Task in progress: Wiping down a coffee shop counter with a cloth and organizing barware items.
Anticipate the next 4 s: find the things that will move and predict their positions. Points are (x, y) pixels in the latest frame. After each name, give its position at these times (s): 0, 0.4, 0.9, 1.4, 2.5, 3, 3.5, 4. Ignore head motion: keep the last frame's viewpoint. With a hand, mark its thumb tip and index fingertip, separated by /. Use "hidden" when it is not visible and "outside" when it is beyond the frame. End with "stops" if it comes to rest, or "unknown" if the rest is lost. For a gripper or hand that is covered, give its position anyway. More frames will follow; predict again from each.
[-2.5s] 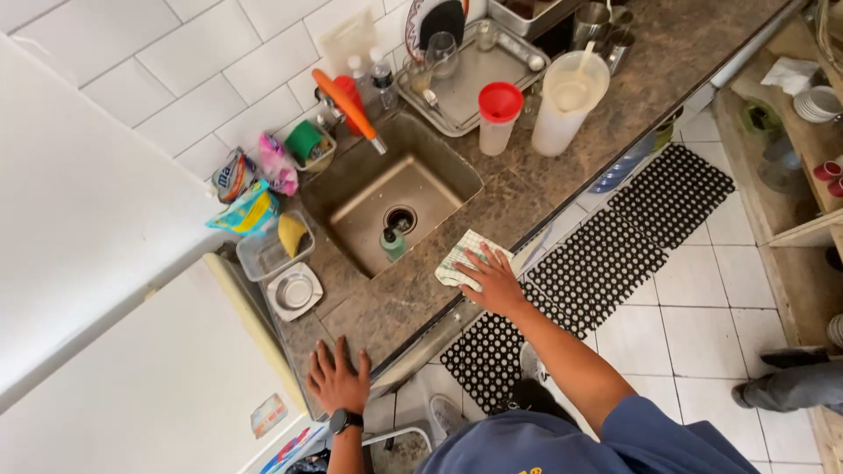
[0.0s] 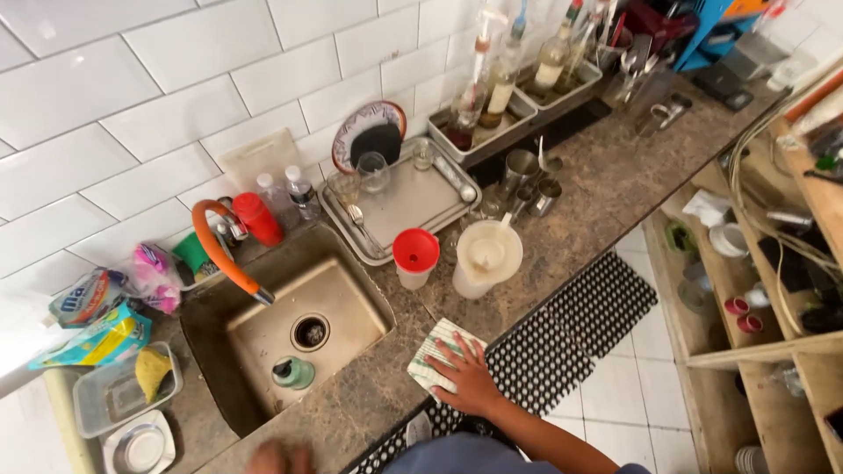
white cloth with green checks: (444, 355) (498, 327) (527, 257) (521, 248) (518, 256) stops
translucent plastic measuring pitcher: (485, 257) (485, 257) (485, 257) (485, 257) (486, 255) (493, 253) (485, 259) (463, 303)
left hand: (322, 436)/(305, 427) (438, 383)/(434, 380) (457, 328)/(443, 320) (494, 288)/(450, 268) (506, 288)/(457, 277) (505, 290)/(465, 279) (507, 289)/(453, 276) (472, 328)/(440, 314)
right hand: (435, 389)/(428, 357) (492, 349)/(483, 324) (520, 272)/(516, 250) (523, 267)/(514, 245) (709, 171)/(667, 172) unknown

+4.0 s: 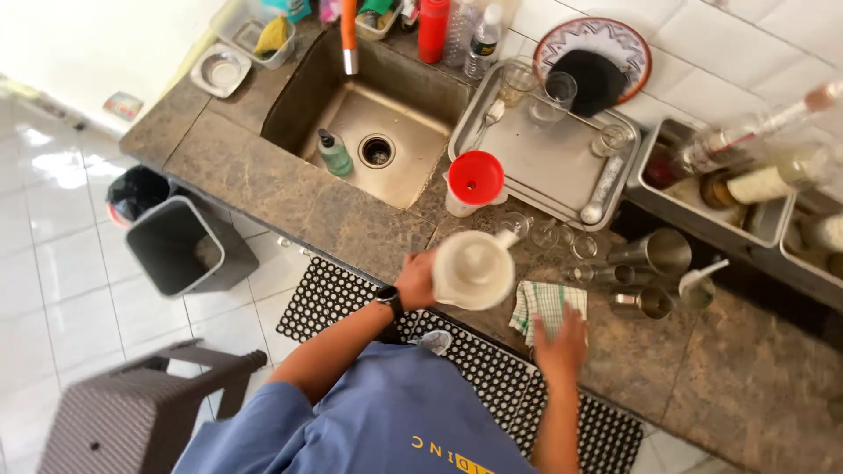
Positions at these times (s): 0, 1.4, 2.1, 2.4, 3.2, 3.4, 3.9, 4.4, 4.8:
white cloth with green checks: (549, 312) (513, 327) (667, 385) (671, 363) (670, 383) (679, 363) (688, 355) (690, 355) (704, 379)
translucent plastic measuring pitcher: (472, 270) (433, 248) (401, 240) stops
left hand: (453, 292)/(452, 253) (423, 290)/(406, 245) (434, 316)/(415, 308) (477, 337)/(465, 308) (515, 302)/(520, 268) (518, 298)/(521, 266) (532, 305)/(536, 277) (531, 294)/(530, 275) (596, 294)/(593, 291)
right hand: (536, 319)/(567, 301) (488, 352)/(493, 316) (650, 381)/(684, 375) (654, 362)/(685, 351) (660, 373)/(692, 370) (672, 352)/(700, 348) (686, 358)/(713, 342) (694, 361)/(710, 343) (712, 382)/(725, 367)

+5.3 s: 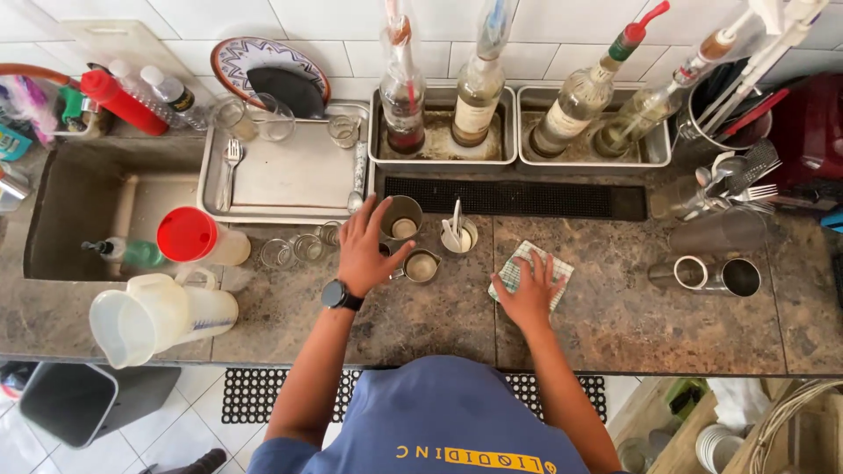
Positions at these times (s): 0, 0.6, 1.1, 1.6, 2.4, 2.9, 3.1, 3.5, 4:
small cup holding white utensils: (458, 236) (461, 203) (403, 180) stops
steel shaker tin: (400, 219) (408, 226) (411, 227) (412, 228) (447, 188) (445, 175) stops
small steel milk jug: (420, 267) (420, 267) (420, 267) (420, 267) (420, 267) (420, 267) (431, 268) (443, 276) (454, 285)
left hand: (414, 244)/(389, 197) (419, 249)/(399, 198) (418, 250)/(404, 201) (420, 249)/(408, 201) (468, 209)/(463, 162) (478, 211)/(464, 153) (445, 298)/(459, 246) (443, 297)/(454, 254) (463, 293)/(444, 246)
right hand: (494, 276)/(512, 260) (449, 227)/(465, 186) (396, 198)/(402, 154) (485, 228)/(496, 205) (518, 277)/(540, 255) (518, 277)/(542, 256) (520, 278)/(542, 256) (489, 292)/(512, 270) (452, 304)/(461, 266)

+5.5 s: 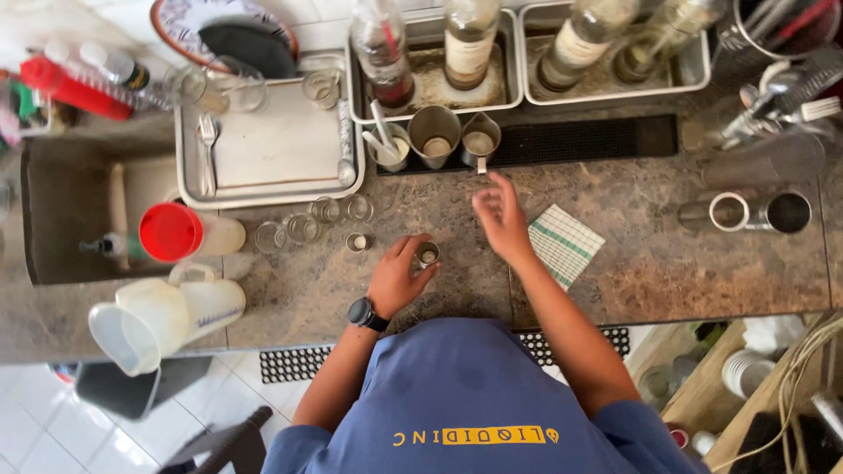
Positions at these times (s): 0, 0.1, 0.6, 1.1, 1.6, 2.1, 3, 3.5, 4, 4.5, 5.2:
steel shaker tin: (435, 136) (435, 136) (435, 136) (435, 136) (479, 130) stops
small steel milk jug: (479, 140) (479, 140) (526, 139) stops
larger steel jigger: (427, 254) (427, 255) (420, 254) (423, 254) (424, 211) (431, 140) (422, 154) stops
smaller steel jigger: (357, 242) (357, 242) (357, 242) (357, 242) (357, 242) (359, 238) (362, 232) (372, 241) (409, 182) (412, 139) (417, 124)
left hand: (435, 268)/(430, 238) (432, 266)/(430, 240) (428, 270)/(423, 239) (429, 270)/(427, 240) (427, 226)/(426, 192) (432, 154)/(429, 121) (372, 236)/(358, 221) (368, 255)/(355, 239) (391, 206)/(392, 179) (429, 169)/(426, 147) (429, 140)/(417, 118)
right hand: (475, 197)/(490, 175) (479, 174)/(484, 165) (528, 165)/(516, 175) (412, 174)/(460, 105) (459, 149)/(507, 90) (461, 153)/(509, 93) (521, 246)/(541, 216) (511, 236)/(531, 209) (514, 236)/(535, 211) stops

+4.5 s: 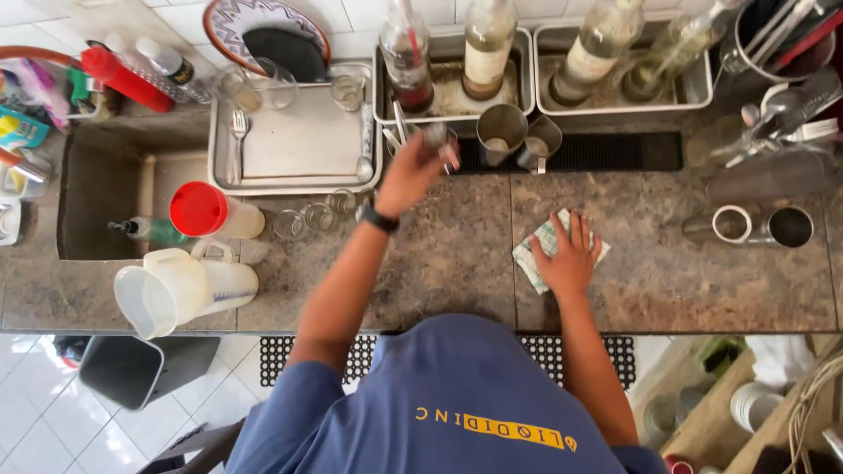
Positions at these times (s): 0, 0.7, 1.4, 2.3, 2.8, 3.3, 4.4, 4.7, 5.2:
smaller steel jigger: (436, 136) (442, 122) (442, 126) (445, 126) (446, 123) (441, 106) (443, 119) stops
left hand: (452, 158)/(451, 137) (453, 133)/(444, 111) (453, 138)/(446, 110) (453, 138)/(447, 111) (453, 136)/(448, 106) (437, 98)/(433, 96) (447, 134)/(439, 112) (449, 134)/(440, 111) (466, 112)/(427, 66)

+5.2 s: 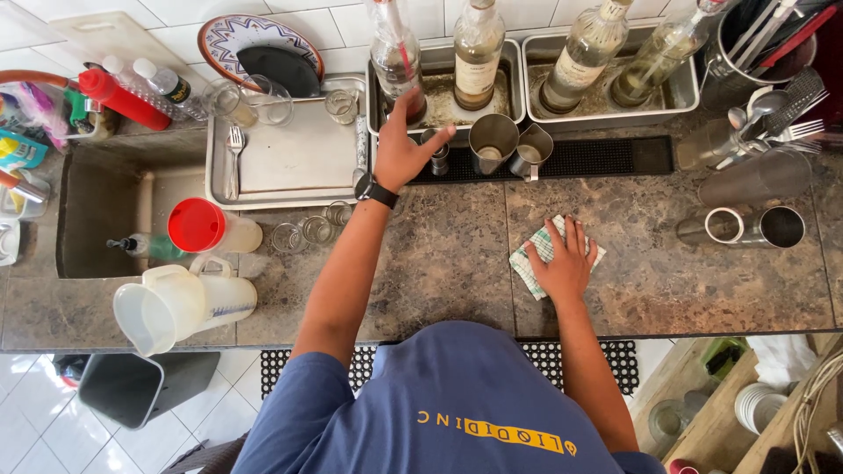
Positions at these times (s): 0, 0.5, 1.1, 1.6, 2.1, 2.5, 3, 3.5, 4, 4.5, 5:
left hand: (456, 129)/(416, 87) (438, 145)/(434, 120) (441, 154)/(436, 129) (443, 152)/(438, 128) (442, 159)/(437, 128) (442, 154)/(437, 129) (441, 153)/(437, 129) (443, 167)/(427, 127) (424, 288)/(416, 261) (426, 283)/(421, 253) (428, 282)/(424, 253)

